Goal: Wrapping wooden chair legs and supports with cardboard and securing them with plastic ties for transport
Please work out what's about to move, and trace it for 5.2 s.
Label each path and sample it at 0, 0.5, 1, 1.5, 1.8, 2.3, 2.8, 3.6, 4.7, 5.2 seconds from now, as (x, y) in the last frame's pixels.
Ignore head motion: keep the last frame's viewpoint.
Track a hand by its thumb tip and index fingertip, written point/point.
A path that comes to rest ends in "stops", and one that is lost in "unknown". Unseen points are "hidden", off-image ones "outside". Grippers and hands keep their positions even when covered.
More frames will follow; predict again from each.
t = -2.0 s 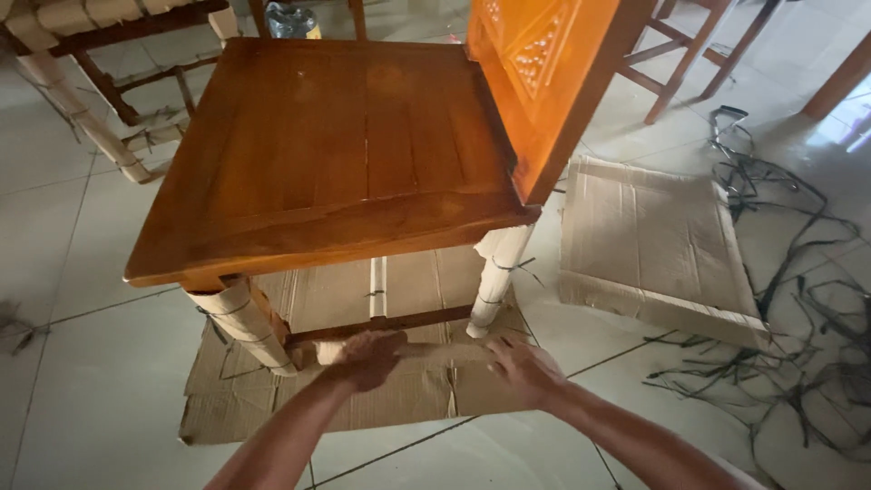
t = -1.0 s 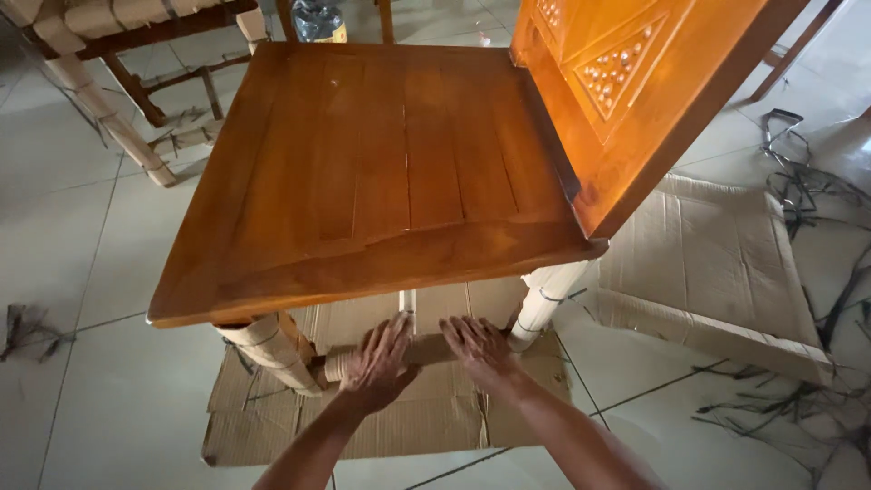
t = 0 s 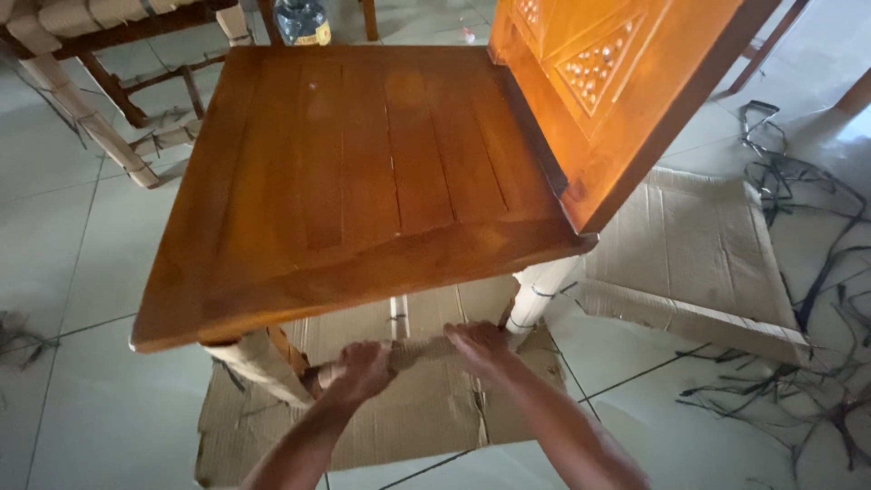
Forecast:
corrugated cardboard strip: (412, 354) (429, 366) (453, 361) (420, 385) (413, 394) stops
short black plastic tie: hidden hidden hidden hidden hidden hidden hidden (595, 404) (532, 433) (569, 425)
left hand: (390, 362)/(381, 357) (420, 390)/(403, 340) (462, 364)/(461, 324) (472, 381)/(485, 360) (516, 421)/(521, 417) (537, 453)/(554, 441) (599, 466)/(615, 449) (579, 410)/(570, 394) (514, 429)/(503, 430) (475, 434)/(476, 436)
right hand: (451, 333)/(464, 351) (476, 360)/(471, 342) (483, 366)/(470, 318) (557, 394)/(539, 379) (649, 460)/(642, 453) (748, 468)/(745, 448) (748, 451)/(742, 427) (614, 433)/(607, 431) (546, 442)/(556, 435) (573, 431)/(581, 431)

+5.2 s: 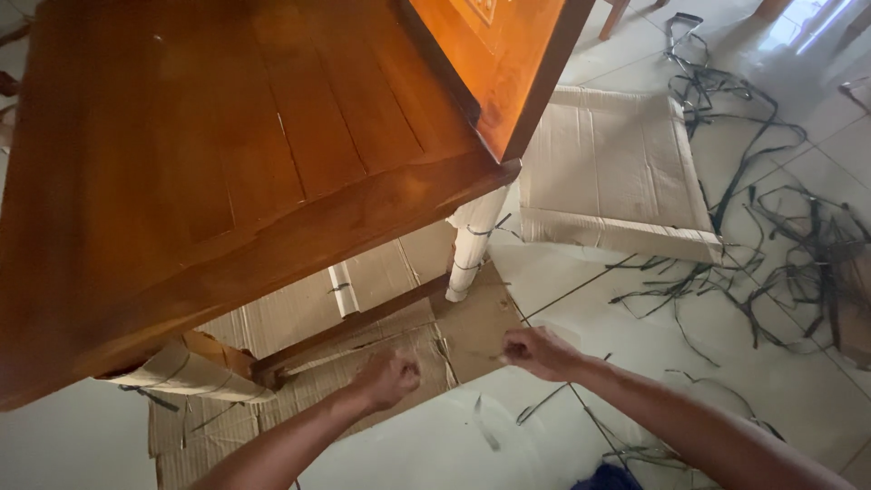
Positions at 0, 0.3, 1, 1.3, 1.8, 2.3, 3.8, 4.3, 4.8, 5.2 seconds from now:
corrugated cardboard strip: (359, 347) (359, 347) (359, 347) (359, 347) (368, 347) (359, 372) (355, 331) (352, 332) (352, 334) (357, 328)
short black plastic tie: (501, 358) (496, 348) (464, 358) (459, 359) (471, 388) (472, 381) hidden hidden hidden (450, 317)
left hand: (414, 382)/(415, 382) (438, 388)/(443, 364) (422, 376)/(415, 380) (405, 363)/(407, 363) (372, 330)/(370, 334) (400, 365)/(418, 336) (384, 317)/(387, 305) (406, 313)/(396, 286) (432, 322)/(409, 301) (418, 305)/(399, 308)
right hand: (505, 362)/(512, 361) (503, 352)/(505, 358) (484, 368)/(487, 369) (466, 356)/(478, 367) (479, 387)/(487, 392) (479, 379)/(489, 383) (430, 293)/(423, 291) (430, 292)/(428, 295) (427, 316)/(420, 288) (448, 323)/(445, 300)

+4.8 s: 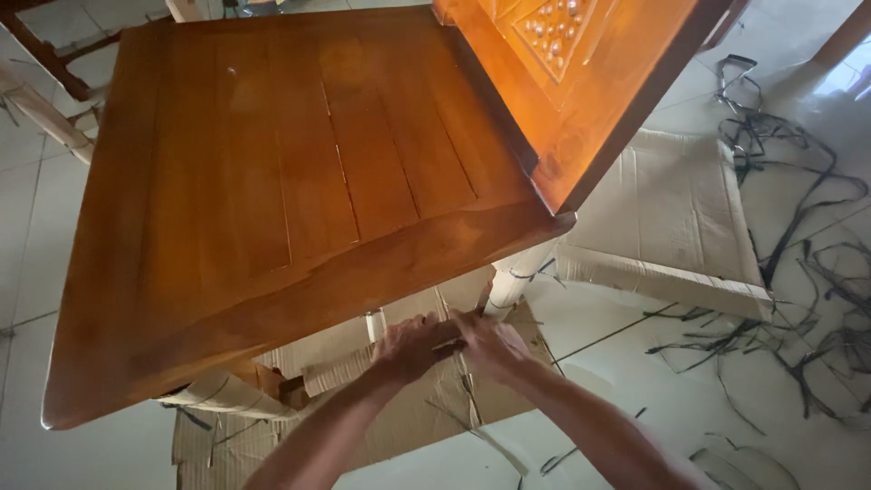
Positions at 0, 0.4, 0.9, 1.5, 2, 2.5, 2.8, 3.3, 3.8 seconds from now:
short black plastic tie: hidden (484, 347) (457, 327) (457, 327) (464, 324) (453, 328) stops
left hand: (465, 351)/(442, 327) (453, 333)/(432, 333) (455, 327)/(441, 320) (451, 318)/(438, 322) (449, 311)/(436, 318) (443, 311)/(427, 325) (449, 311)/(436, 333) (466, 314)/(435, 320) (456, 323)/(454, 317)
right hand: (460, 344)/(454, 315) (481, 354)/(479, 329) (451, 321)/(460, 336) (470, 341)/(470, 344) (478, 339)/(471, 342) (457, 334)/(457, 341) (453, 341)/(455, 346) (456, 339)/(455, 354) (463, 343)/(448, 340)

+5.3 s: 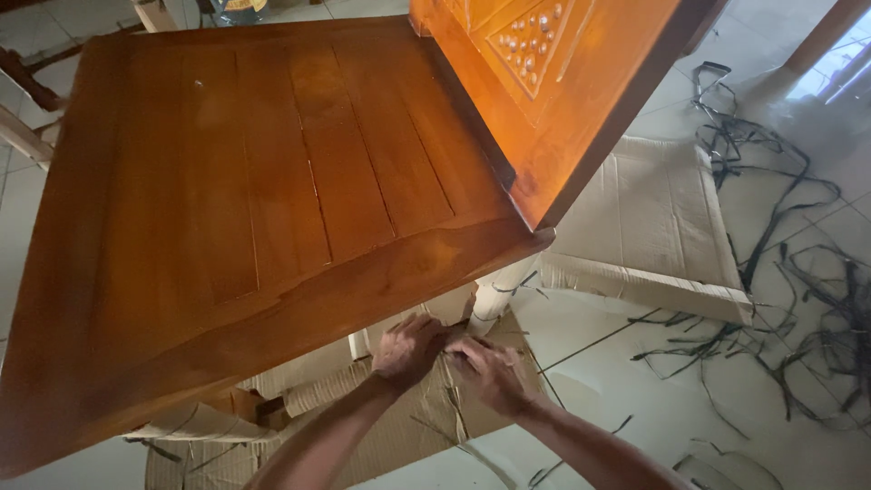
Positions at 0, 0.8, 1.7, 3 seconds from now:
left hand: (443, 337)/(437, 335) (446, 340)/(443, 337) (442, 336)/(442, 328) (429, 326)/(421, 317)
right hand: (456, 367)/(449, 352) (461, 339)/(456, 332) (451, 350)/(460, 339) (468, 377)/(457, 356)

